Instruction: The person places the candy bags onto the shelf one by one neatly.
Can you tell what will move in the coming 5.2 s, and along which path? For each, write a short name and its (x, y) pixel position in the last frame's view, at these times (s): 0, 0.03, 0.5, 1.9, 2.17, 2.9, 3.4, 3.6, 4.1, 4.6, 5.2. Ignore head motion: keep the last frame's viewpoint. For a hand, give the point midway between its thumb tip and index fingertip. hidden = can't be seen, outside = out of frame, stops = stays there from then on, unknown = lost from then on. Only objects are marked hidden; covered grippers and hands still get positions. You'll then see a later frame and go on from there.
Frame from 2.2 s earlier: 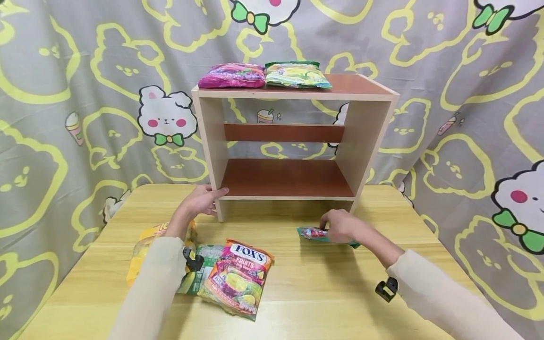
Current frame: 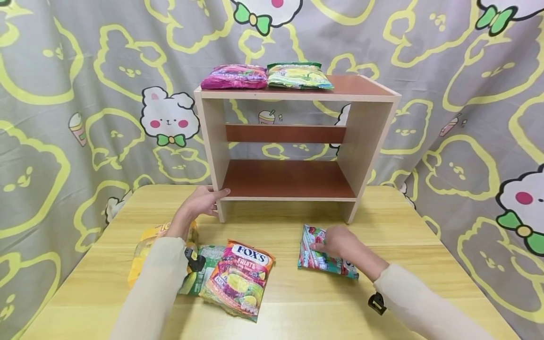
right hand: (323, 255) (323, 255) (323, 254) (330, 241) (337, 246) (339, 250) (342, 246) (343, 245) (343, 248) (339, 245) (335, 230)

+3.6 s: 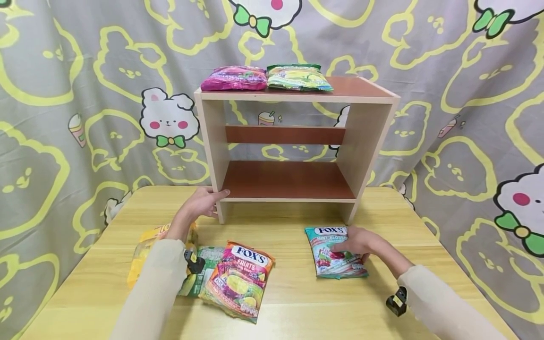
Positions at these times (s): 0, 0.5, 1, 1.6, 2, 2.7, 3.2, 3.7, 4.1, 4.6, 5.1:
teal Fox's mint candy bag: (335, 252) (334, 252) (334, 250) (328, 246) (325, 243) (322, 242) (322, 240) (325, 225) (332, 198) (344, 166) (360, 128)
right hand: (342, 246) (343, 248) (339, 245) (335, 231) (328, 235) (325, 234) (324, 232) (326, 216) (335, 188) (346, 152) (362, 106)

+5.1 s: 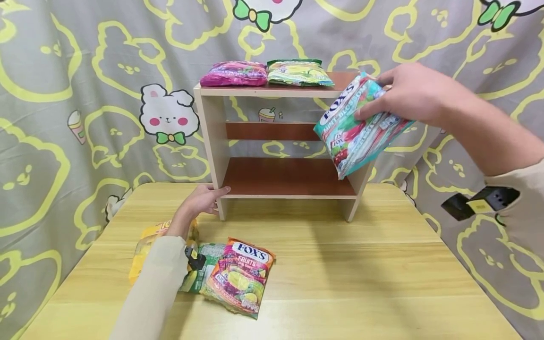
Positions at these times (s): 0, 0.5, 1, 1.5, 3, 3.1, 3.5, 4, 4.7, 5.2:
teal Fox's mint candy bag: (361, 125) (390, 83) hidden hidden (366, 76) (366, 76) (365, 76) (362, 76) stops
right hand: (364, 102) (392, 62) unknown

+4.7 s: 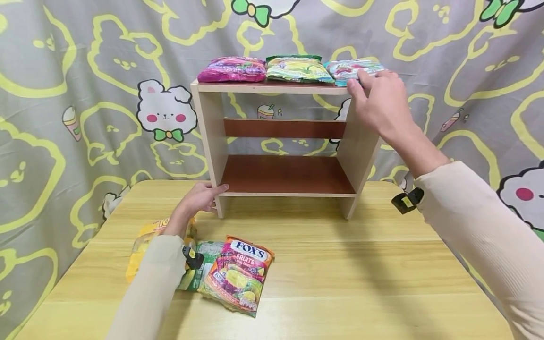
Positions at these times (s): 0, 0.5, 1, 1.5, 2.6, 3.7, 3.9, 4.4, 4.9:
right hand: (355, 71) (354, 73) (356, 72) (360, 71) (404, 95) (361, 179) (358, 184) (353, 189) (351, 189)

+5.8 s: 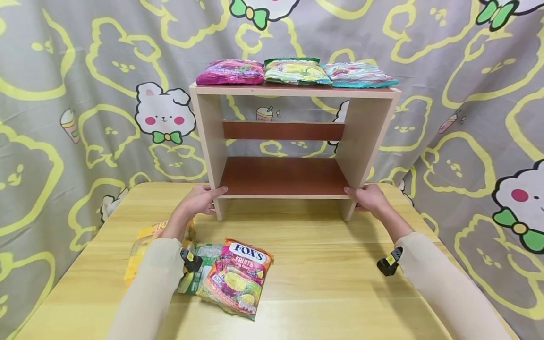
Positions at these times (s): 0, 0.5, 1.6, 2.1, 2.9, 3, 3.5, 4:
left hand: (224, 190) (225, 190) (223, 189) (219, 194) (231, 229) (234, 234) (225, 227) (178, 209)

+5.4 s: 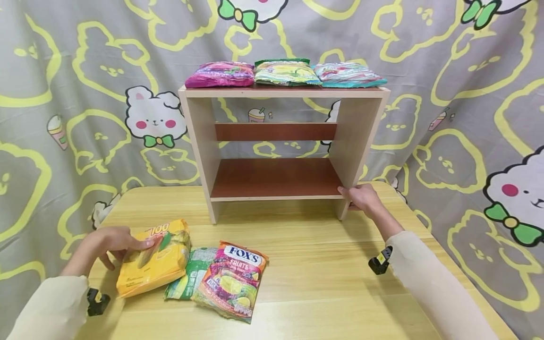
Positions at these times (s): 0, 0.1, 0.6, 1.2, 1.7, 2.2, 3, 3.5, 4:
yellow mango candy bag: (156, 256) (156, 256) (158, 249) (161, 244) (162, 240) (167, 235) (170, 235) (171, 233) (173, 232)
left hand: (142, 250) (142, 250) (146, 238) (150, 223) (154, 219) (158, 218) (160, 216) (166, 214) (169, 213)

